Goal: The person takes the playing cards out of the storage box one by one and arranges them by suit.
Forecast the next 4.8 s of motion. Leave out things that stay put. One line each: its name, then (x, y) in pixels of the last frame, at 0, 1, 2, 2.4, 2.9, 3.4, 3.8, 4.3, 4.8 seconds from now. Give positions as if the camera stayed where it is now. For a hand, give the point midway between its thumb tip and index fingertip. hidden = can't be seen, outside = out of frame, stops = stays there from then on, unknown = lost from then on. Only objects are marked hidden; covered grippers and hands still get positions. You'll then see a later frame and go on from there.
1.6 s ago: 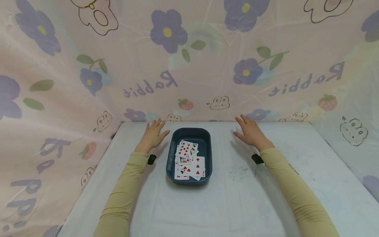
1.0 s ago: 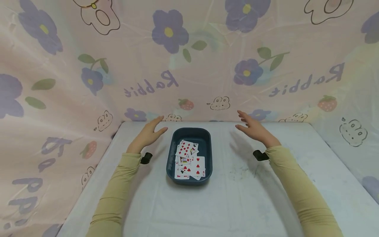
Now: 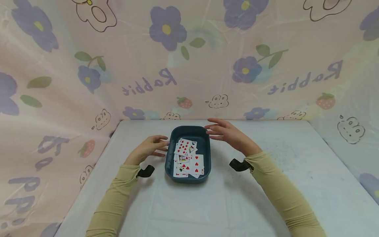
black king playing card: (191, 147) (191, 147) (191, 149) (191, 150) (190, 151) (190, 144) (192, 136) (205, 127) (220, 125)
right hand: (211, 123) (191, 138) (195, 140) (192, 141) (188, 146) (188, 144) (197, 132) (214, 124) (228, 129)

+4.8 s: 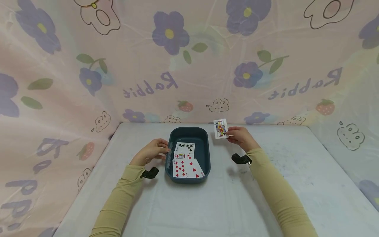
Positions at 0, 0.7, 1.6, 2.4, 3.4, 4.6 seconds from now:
black king playing card: (221, 128) (216, 136) stops
right hand: (229, 132) (225, 137) (230, 136) (222, 128) (181, 146) (185, 159)

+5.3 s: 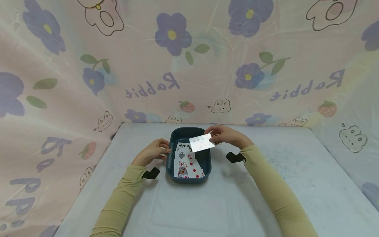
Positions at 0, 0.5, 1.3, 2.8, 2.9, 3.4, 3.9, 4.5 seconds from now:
ten of diamonds card: (201, 143) (217, 134) (234, 135) (232, 137) stops
right hand: (209, 138) (229, 136) (242, 141) (243, 142) (244, 142) (245, 141) (245, 140) (222, 126)

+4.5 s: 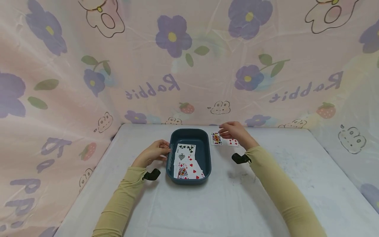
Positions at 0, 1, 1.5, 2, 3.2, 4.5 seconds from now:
three of hearts card: (194, 170) (194, 170) (195, 170) (193, 169) (219, 133) (249, 139)
right hand: (222, 127) (188, 157) (189, 160) (191, 161) (228, 133) (258, 143)

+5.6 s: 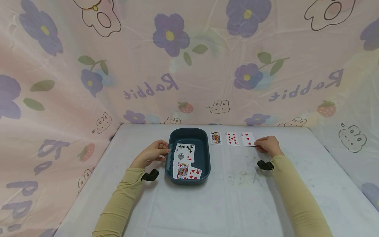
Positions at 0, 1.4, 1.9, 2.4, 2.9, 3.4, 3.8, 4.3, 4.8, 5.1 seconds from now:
queen of diamonds card: (183, 171) (183, 171) (183, 171) (183, 171) (184, 171) (186, 166) (185, 155) (198, 145) (218, 133) (234, 128)
right hand: (259, 143) (228, 123) (191, 129) (181, 151) (182, 160) (186, 156) (189, 146) (205, 139) (229, 134) (245, 135)

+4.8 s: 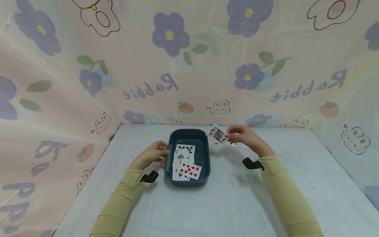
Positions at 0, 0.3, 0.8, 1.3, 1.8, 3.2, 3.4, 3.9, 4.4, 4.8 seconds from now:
queen of diamonds card: (218, 134) (235, 129) (240, 152) (238, 156) stops
nine of hearts card: (191, 171) (191, 171) (191, 171) (191, 171) (191, 171) (191, 171) (191, 171) (188, 174) (187, 170) (185, 158)
right hand: (229, 135) (246, 136) (249, 158) (247, 161) (247, 165) (184, 150) (185, 155) (184, 163) (186, 160) (188, 150)

